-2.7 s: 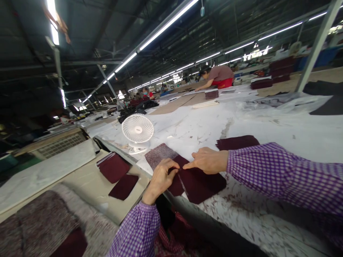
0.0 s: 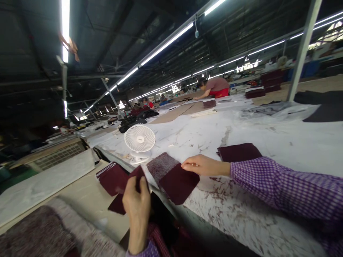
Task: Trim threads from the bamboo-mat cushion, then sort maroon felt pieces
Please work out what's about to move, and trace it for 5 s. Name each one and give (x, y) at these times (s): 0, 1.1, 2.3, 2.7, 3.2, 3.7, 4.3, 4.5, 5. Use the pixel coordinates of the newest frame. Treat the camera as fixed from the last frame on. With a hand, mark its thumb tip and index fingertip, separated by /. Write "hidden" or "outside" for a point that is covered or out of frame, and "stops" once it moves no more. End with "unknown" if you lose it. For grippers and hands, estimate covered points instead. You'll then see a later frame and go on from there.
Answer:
maroon felt piece: hidden (215, 193) (215, 194) (213, 194) (213, 195) (212, 196) (237, 160) (241, 153) (241, 153)
right hand: (184, 167)/(181, 168) (211, 163)/(207, 164) (214, 169)/(207, 173) (217, 172)/(204, 175) (206, 176)/(191, 178) (198, 177)/(184, 181) (227, 148)/(227, 149) (234, 142)/(231, 139) (185, 175)/(183, 174)

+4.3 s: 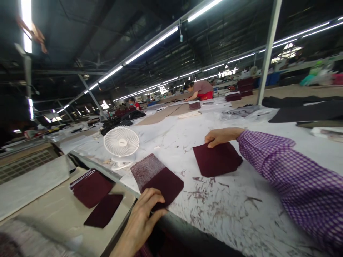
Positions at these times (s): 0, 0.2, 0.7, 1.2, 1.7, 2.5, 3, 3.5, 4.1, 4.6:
maroon felt piece: (216, 159) (219, 153) stops
maroon felt piece: (165, 186) (162, 183) (158, 187) (153, 180) (169, 185) (194, 194) (196, 194) (197, 195) (191, 196) (190, 197)
left hand: (166, 208)/(165, 204) (157, 191)/(158, 195) (153, 189)/(156, 188) (152, 178)/(154, 182) unknown
right hand: (208, 148)/(208, 150) (214, 142)/(212, 140) (168, 178)/(166, 177) (164, 174)/(167, 173) (166, 181)/(166, 177) (191, 174)/(182, 160) (194, 169)/(193, 172) (192, 168)/(189, 171) (198, 172)/(187, 175) (188, 178)/(174, 180)

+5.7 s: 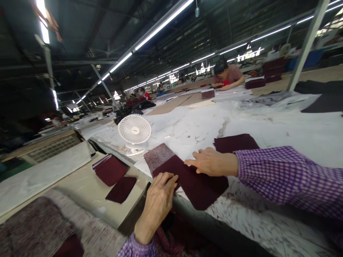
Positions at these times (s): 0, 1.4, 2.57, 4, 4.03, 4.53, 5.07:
maroon felt piece: (204, 186) (239, 144) stops
maroon felt piece: (168, 169) (176, 168) (108, 182) (209, 188) (209, 188) (210, 189) (203, 189)
left hand: (175, 183)/(180, 176) (168, 176)/(170, 178) (107, 178)/(110, 182) (193, 163)/(197, 164) (193, 164)/(197, 164) (192, 163)/(195, 163) (179, 172)/(184, 174)
right hand: (197, 170)/(187, 163) (189, 161)/(186, 160) (178, 172)/(173, 166) (206, 163)/(206, 167) (206, 163)/(205, 166) unknown

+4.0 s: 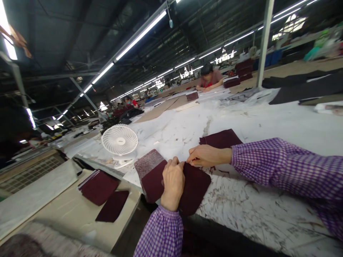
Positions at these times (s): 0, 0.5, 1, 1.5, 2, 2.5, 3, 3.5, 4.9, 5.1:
maroon felt piece: (194, 188) (195, 188) (188, 190) (187, 192) (186, 192) (185, 195) (185, 191) (220, 144) stops
maroon felt piece: (153, 182) (153, 182) (153, 182) (153, 182) (153, 182) (153, 182) (153, 182) (157, 179) (117, 188) (122, 191)
left hand: (181, 166)/(185, 166) (180, 165)/(183, 165) (167, 177)/(173, 178) (168, 179)/(173, 179) (158, 183)/(161, 181) (156, 187)/(162, 185) (164, 191)/(167, 186) (155, 189)/(159, 188) (102, 185)/(102, 188) (117, 179)/(116, 179)

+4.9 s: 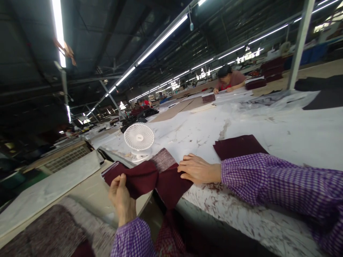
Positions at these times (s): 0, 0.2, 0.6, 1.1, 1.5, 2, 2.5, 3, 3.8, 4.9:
maroon felt piece: (137, 178) (143, 180) (156, 180) (155, 175) (154, 169) (185, 186) (205, 193) (206, 194) (207, 194) (203, 197)
left hand: (124, 174)/(123, 177) (137, 170)/(136, 170) (173, 184)/(177, 180) (175, 182)/(178, 174) (144, 167)/(165, 167) (176, 167)/(174, 164) (190, 169)/(196, 166) (191, 170)/(200, 167) (193, 172)/(200, 171) (183, 179)/(189, 179)
right hand: (181, 177)/(180, 173) (175, 176)/(174, 169) (158, 167)/(156, 169) unknown

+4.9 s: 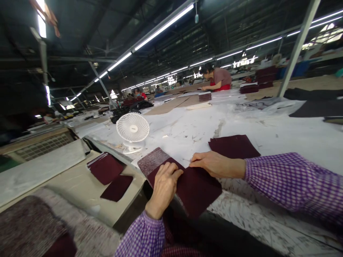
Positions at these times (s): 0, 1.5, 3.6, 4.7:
maroon felt piece: (198, 191) (196, 193) (235, 143) (235, 143)
maroon felt piece: (159, 173) (159, 173) (104, 182) (192, 187)
left hand: (179, 173)/(184, 173) (167, 178)/(170, 178) (103, 179)/(103, 184) (166, 156)/(172, 161)
right hand: (203, 166)/(190, 169) (184, 174)/(170, 176) (171, 170)/(168, 167) (199, 170)/(183, 158)

